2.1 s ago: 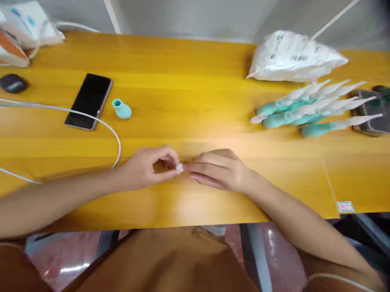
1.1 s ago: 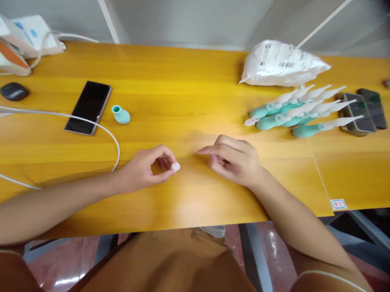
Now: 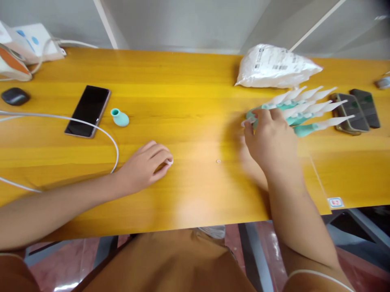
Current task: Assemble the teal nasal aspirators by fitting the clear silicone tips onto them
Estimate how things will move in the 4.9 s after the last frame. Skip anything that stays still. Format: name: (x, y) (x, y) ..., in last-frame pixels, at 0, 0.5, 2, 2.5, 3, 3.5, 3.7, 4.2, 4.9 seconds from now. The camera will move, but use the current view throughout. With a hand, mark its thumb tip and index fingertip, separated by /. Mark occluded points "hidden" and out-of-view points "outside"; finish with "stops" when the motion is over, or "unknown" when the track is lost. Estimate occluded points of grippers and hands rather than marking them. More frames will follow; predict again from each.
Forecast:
clear plastic connector tube: (246, 123) (224, 129) (171, 173) (172, 174) (174, 177) (174, 176) (174, 176) (171, 170) (172, 172)
tiny translucent valve cap: (218, 161) (218, 161) hidden (185, 173) (181, 175) (179, 175) (179, 175) (177, 169) (178, 171)
left hand: (169, 163)/(170, 164) (169, 163)/(171, 158) (179, 183)/(175, 173) (180, 186)/(177, 171) (179, 190)/(177, 171) (178, 189)/(177, 171) (178, 190)/(178, 171) (179, 187)/(173, 165) (179, 186)/(177, 169)
right hand: (244, 122)/(246, 115) (226, 132)/(227, 129) (213, 163)/(215, 167) (187, 178)/(183, 175) (182, 177)/(180, 176) (181, 178)/(183, 177) (181, 177)/(184, 178) (189, 177)/(181, 175) (187, 177)/(180, 174)

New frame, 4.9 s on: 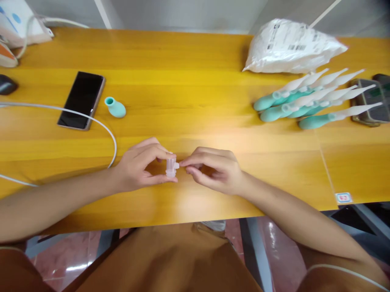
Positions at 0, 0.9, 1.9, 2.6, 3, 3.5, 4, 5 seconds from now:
white pointed silicone tip: hidden (169, 156) (172, 163) (171, 162) (172, 163) (173, 165) stops
clear plastic connector tube: (171, 166) (189, 156) (186, 164) (186, 163) (184, 164) (185, 166) stops
tiny translucent valve cap: (177, 165) hidden (185, 167) (183, 165) (182, 165) (182, 167) stops
left hand: (178, 181)/(176, 163) (169, 158)/(171, 155) (176, 168)/(175, 163) (175, 167)/(168, 165) (175, 167)/(168, 167) (174, 171)/(170, 170) stops
right hand: (187, 172)/(179, 169) (184, 161)/(179, 156) (181, 176)/(177, 158) (184, 170)/(188, 165) (183, 175)/(187, 166) (185, 177)/(190, 169) stops

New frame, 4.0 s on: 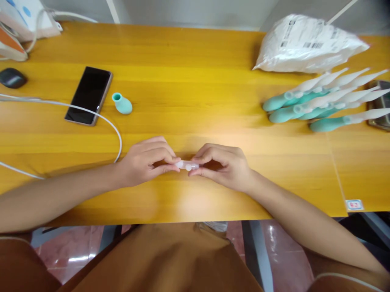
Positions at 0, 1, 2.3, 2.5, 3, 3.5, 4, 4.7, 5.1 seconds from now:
white pointed silicone tip: (179, 165) (179, 166) (179, 169) (178, 167) (176, 164) (196, 149) (209, 146) (198, 160) hidden
clear plastic connector tube: (191, 166) (191, 167) (189, 169) (188, 167) (189, 163) (202, 152) (194, 150) (186, 159) (186, 162)
teal aspirator bulb: (122, 104) (122, 104) (122, 104) (122, 104) (121, 104) (166, 150) (171, 155) (166, 157) (170, 160)
left hand: (180, 169)/(175, 169) (180, 171)/(177, 170) (176, 174)/(175, 177) (178, 174)/(175, 175) (132, 100)/(119, 71) (168, 151)/(175, 140) (180, 167)/(177, 147) (177, 160)/(178, 155) (179, 156)/(178, 159)
right hand: (189, 177)/(194, 170) (189, 178)/(197, 171) (190, 175)/(190, 172) (187, 175)/(190, 169) (187, 166)/(183, 163) (196, 154)/(195, 151) (197, 153)/(196, 147) (194, 165)/(188, 158) (196, 165)/(198, 171)

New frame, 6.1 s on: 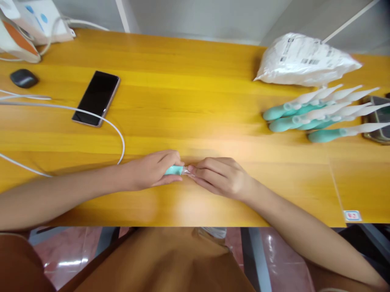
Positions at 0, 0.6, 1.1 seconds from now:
white pointed silicone tip: hidden (195, 175) (218, 150)
clear plastic connector tube: (186, 171) (188, 172) (204, 153)
teal aspirator bulb: (174, 170) (174, 171) (186, 155)
left hand: (182, 179)/(179, 170) (181, 179)/(181, 171) (165, 137)/(159, 156)
right hand: (192, 175)/(192, 175) (191, 177)/(189, 173) (206, 152)/(204, 151)

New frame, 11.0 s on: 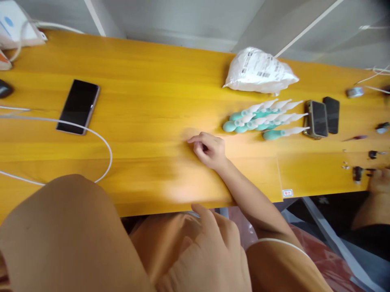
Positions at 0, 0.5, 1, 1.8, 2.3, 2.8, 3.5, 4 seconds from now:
white pointed silicone tip: (249, 117) (249, 117) (249, 117) (246, 114) (167, 70) (157, 76) (147, 71) (164, 81)
clear plastic connector tube: (239, 122) (239, 122) (239, 122) (239, 118) (166, 83) (153, 86) (145, 82) (160, 91)
teal aspirator bulb: (230, 127) (230, 127) (230, 127) (231, 120) (167, 95) (148, 96) (143, 96) (154, 100)
left hand: (215, 257)/(224, 246) (242, 234)/(276, 234) (220, 137)/(229, 98) (233, 123)/(231, 118) (168, 90)/(165, 84) (162, 99)/(158, 95) (157, 93)/(151, 95) (166, 103)/(163, 99)

